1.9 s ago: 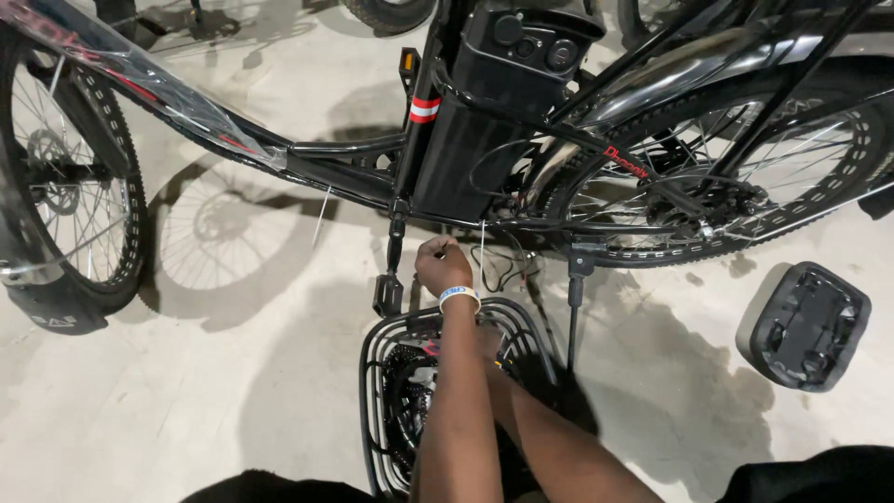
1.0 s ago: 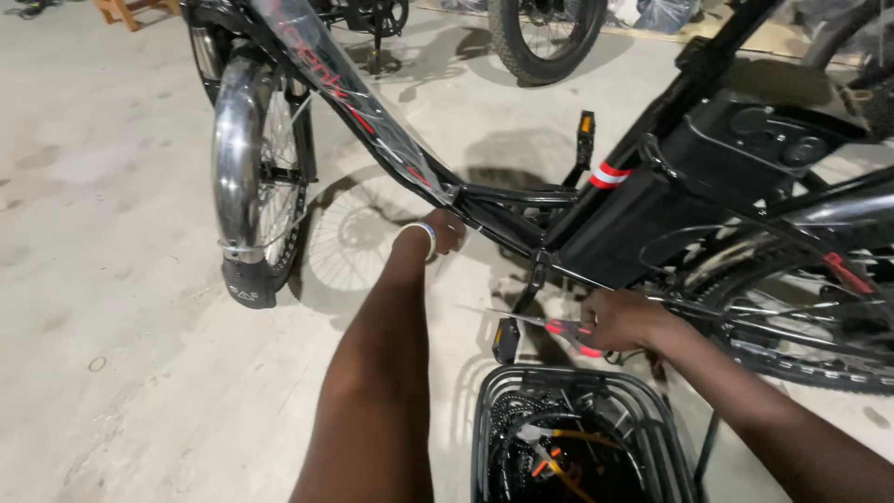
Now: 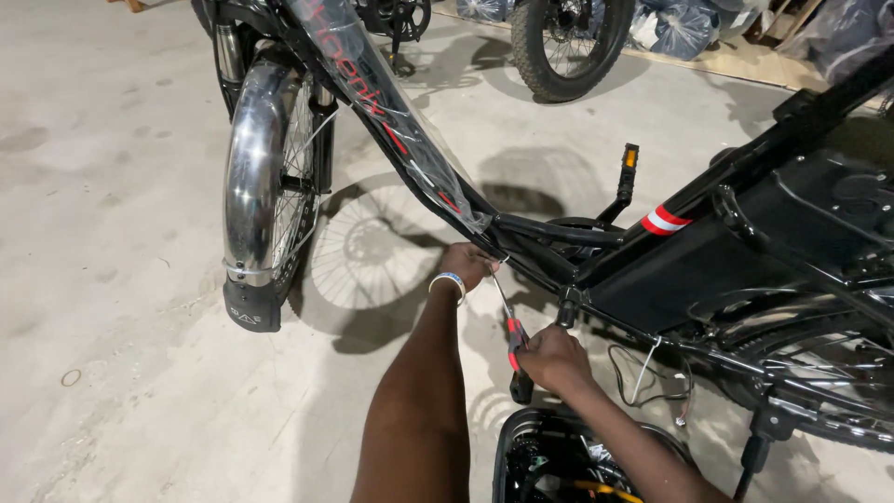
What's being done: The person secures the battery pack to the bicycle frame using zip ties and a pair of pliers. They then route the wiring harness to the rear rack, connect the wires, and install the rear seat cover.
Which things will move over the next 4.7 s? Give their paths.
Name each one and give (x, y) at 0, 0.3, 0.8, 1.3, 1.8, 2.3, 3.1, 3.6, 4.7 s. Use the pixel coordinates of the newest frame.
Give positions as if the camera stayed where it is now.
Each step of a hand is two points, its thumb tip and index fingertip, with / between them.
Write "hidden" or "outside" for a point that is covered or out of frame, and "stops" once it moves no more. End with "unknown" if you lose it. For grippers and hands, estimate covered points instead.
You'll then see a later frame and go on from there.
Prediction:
red-handled scissors: (513, 324) (513, 313) (519, 309) (520, 298) (522, 298) (522, 298) (522, 294) (520, 291) (438, 216)
left hand: (492, 269)/(496, 263) (497, 268)/(498, 260) (498, 264)/(501, 257) (503, 267)/(502, 260) (503, 268)/(503, 261) (504, 268)/(503, 264) (502, 268)/(501, 264) (502, 271)/(502, 266) (367, 126)/(357, 118)
right hand: (527, 352)/(531, 366) (513, 338)/(538, 363) (532, 342)/(545, 359) (530, 322)/(548, 330) (525, 323)/(549, 333) (532, 324)/(550, 335) (536, 319)/(550, 328) (535, 313)/(548, 325) (444, 228)/(453, 247)

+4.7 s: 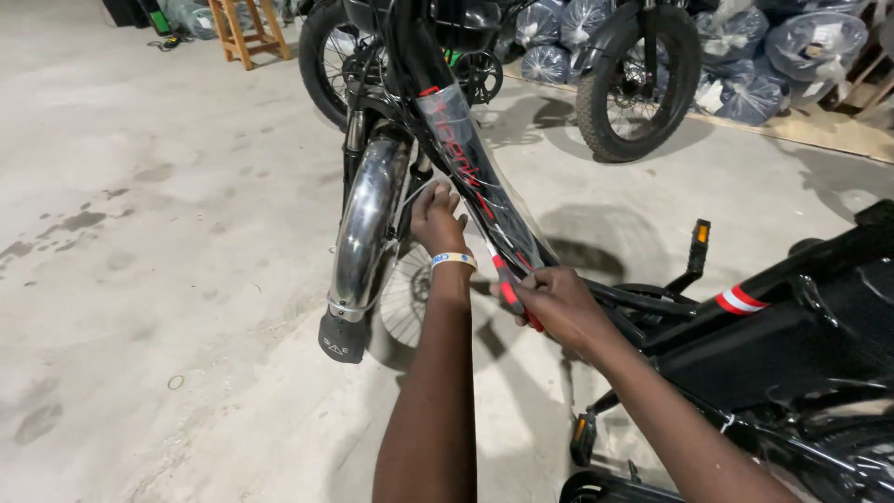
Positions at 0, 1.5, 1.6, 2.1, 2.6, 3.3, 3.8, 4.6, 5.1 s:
red-handled scissors: (504, 279) (460, 210) (461, 218) (522, 342) (628, 413) outside outside (772, 478) (760, 488)
left hand: (444, 191)/(435, 183) (445, 179)/(448, 180) (442, 181)/(445, 183) (443, 191)/(444, 178) (536, 312)/(537, 301) (667, 420)/(669, 417) (697, 429)/(697, 427) (702, 428)/(701, 420) (673, 436)/(672, 428)
right hand: (509, 291)/(516, 308) (464, 223)/(479, 243) (473, 239)/(478, 244) (519, 360)/(534, 373) (634, 439)/(639, 447) outside outside outside outside

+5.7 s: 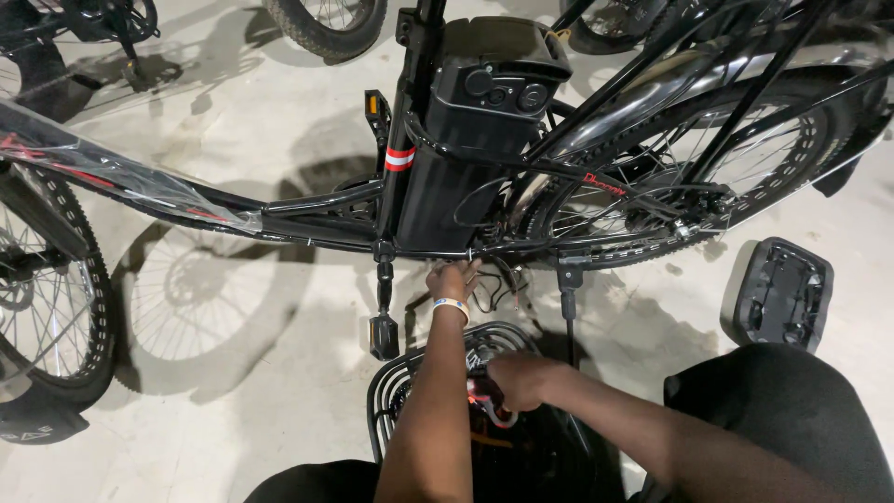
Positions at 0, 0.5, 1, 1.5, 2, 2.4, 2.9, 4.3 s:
thin black cable: (496, 285) (501, 281) (516, 256) (539, 271) (512, 264) (516, 256) (496, 265) (505, 282)
left hand: (459, 268)/(456, 258) (471, 236)/(479, 248) (467, 246)/(452, 255) (477, 280)/(484, 259) (480, 265)/(476, 256) (474, 247)/(490, 256) (484, 273)/(489, 266) (471, 273)/(465, 267)
right hand: (515, 408)/(518, 396) (500, 279)/(507, 276) (543, 249)/(539, 253) (488, 273)/(476, 277) (471, 268)/(465, 267) (508, 235)/(510, 232) (512, 257)/(513, 256) (559, 312)/(541, 312)

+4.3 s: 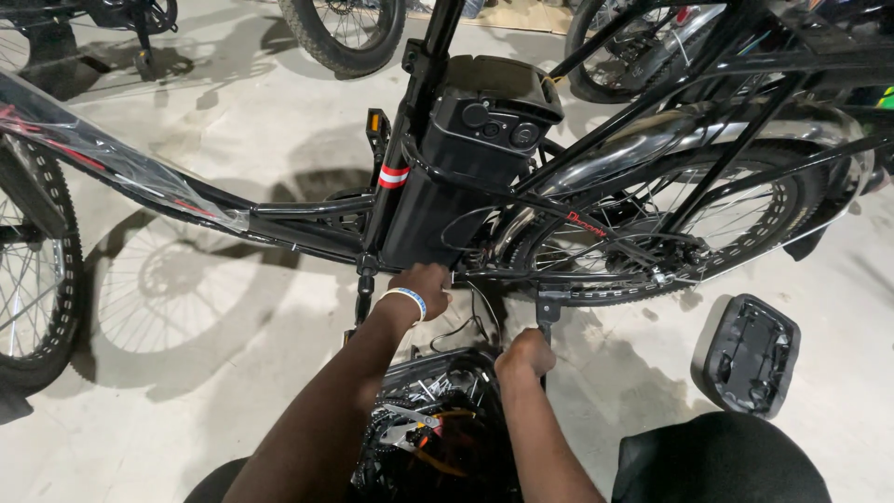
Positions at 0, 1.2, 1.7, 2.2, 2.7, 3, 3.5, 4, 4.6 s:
thin black cable: (479, 310) (527, 266) (523, 243) (511, 233) (560, 208) (562, 188) (565, 179) (574, 143) (599, 148)
left hand: (447, 298)/(443, 291) (493, 266)/(497, 265) (486, 243)/(494, 246) (510, 258)/(508, 236) (514, 220)/(520, 235) (515, 220)/(528, 220) (501, 216)/(516, 218) (514, 218)/(514, 227) (524, 229)/(538, 200)
right hand: (534, 343)/(516, 342) (557, 249)/(593, 256) (537, 244)/(566, 232) (516, 236)/(530, 222) (616, 212)/(638, 225) (588, 163)/(611, 181) (641, 167)/(665, 145) (607, 126)/(605, 127) (638, 132)/(627, 146)

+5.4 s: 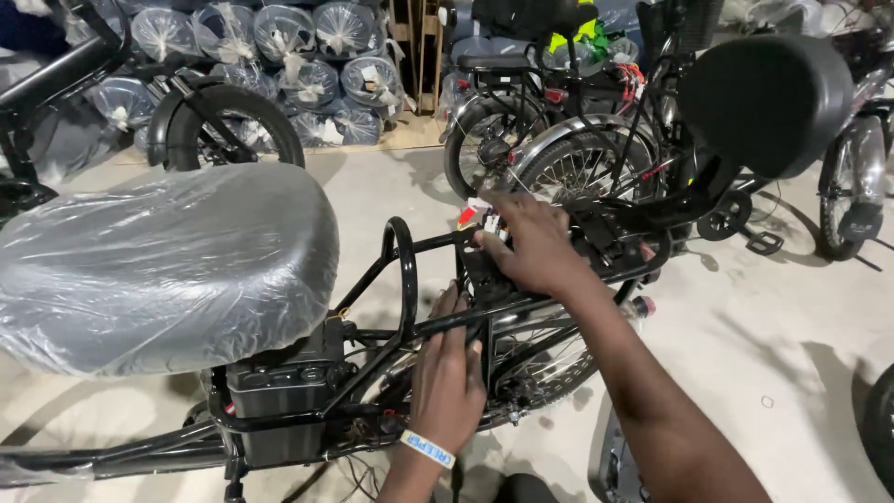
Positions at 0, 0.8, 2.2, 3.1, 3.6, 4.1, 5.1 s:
silver controller box with colored wires: (485, 226) (491, 234) (599, 222) (552, 238) (599, 200) (540, 218) (556, 209)
left hand: (471, 355)/(460, 296) (469, 266)/(470, 250) (551, 236)/(566, 214) (539, 254)/(523, 222) (562, 261)/(518, 214) (539, 252)/(488, 202) (561, 188)/(535, 165)
right hand: (480, 236)/(483, 192) (451, 208)/(479, 208) (621, 255)/(621, 155) (563, 264)/(554, 217) (598, 222)/(624, 173) (558, 222)/(547, 190) (559, 212)/(565, 173)

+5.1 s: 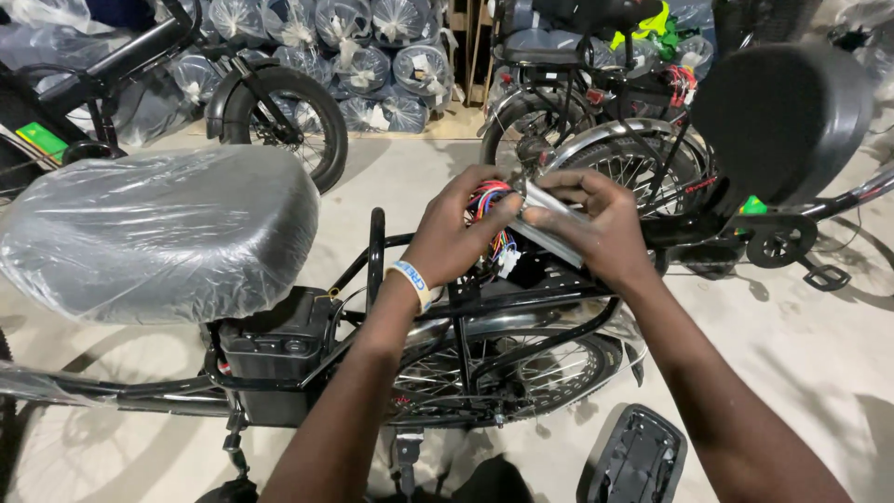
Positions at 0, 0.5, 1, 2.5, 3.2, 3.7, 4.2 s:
silver controller box with colored wires: (536, 221) (520, 198) (460, 149) (571, 226) (532, 206) (533, 200) (533, 234)
left hand: (522, 203)/(508, 176) (503, 213)/(479, 197) (464, 188)/(458, 195) (546, 224)/(545, 229) (589, 297)/(563, 270) (633, 308)/(558, 279) (544, 335)/(563, 300)
right hand: (527, 226)/(543, 186) (608, 185)/(605, 159) (510, 284)/(515, 269) (598, 244)/(602, 209) (537, 239)/(538, 174) (537, 243)/(551, 168) (540, 274)/(548, 201)

